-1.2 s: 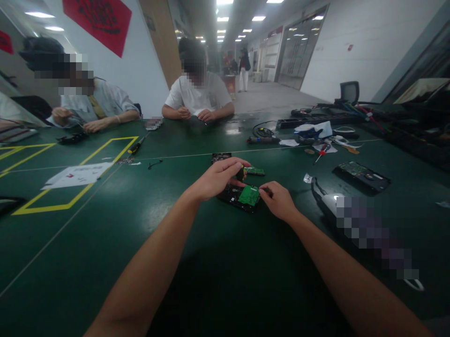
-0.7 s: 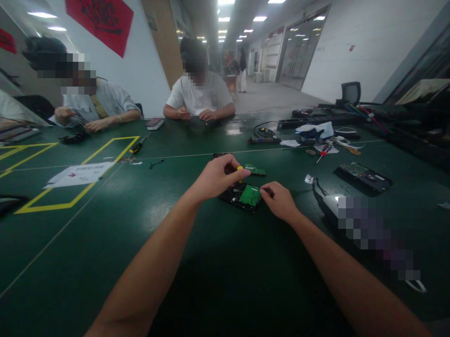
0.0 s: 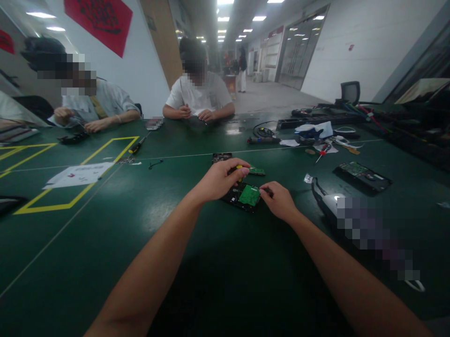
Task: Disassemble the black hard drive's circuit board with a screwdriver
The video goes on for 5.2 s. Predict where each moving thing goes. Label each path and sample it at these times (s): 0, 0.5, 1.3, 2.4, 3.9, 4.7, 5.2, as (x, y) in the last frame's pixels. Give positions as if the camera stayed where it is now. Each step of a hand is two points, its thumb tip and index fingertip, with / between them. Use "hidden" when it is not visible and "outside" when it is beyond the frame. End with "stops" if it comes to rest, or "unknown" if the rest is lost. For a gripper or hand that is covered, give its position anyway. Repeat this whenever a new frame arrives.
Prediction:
left hand: (248, 170)/(252, 169) (246, 172)/(251, 158) (248, 175)/(250, 161) (251, 174)/(251, 169) (248, 172)/(255, 169) stops

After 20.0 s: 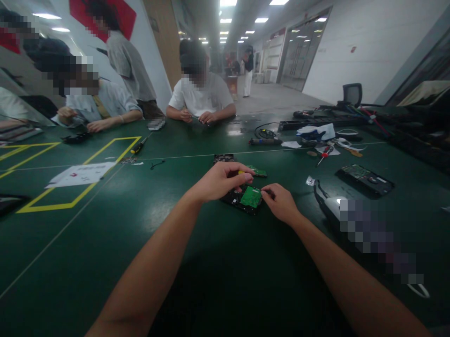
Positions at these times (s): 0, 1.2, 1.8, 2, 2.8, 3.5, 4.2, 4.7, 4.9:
left hand: (252, 177)/(256, 176) (250, 174)/(252, 178) (250, 175)/(251, 178) (252, 178)/(244, 177) (251, 176)/(243, 175) (252, 178)/(243, 176) (247, 167)/(250, 174) (251, 173)/(243, 180) (252, 178)/(238, 179)

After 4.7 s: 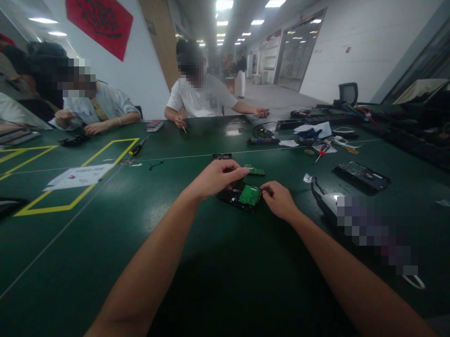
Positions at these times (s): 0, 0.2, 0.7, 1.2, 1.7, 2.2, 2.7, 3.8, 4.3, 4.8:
left hand: (249, 171)/(241, 178) (250, 176)/(236, 177) (247, 171)/(250, 172) (243, 166)/(246, 167) (242, 163)/(246, 169) (245, 165)/(242, 172) (241, 162)/(247, 171) (247, 169)/(248, 173) (239, 167)/(248, 168) (246, 168)/(240, 171)

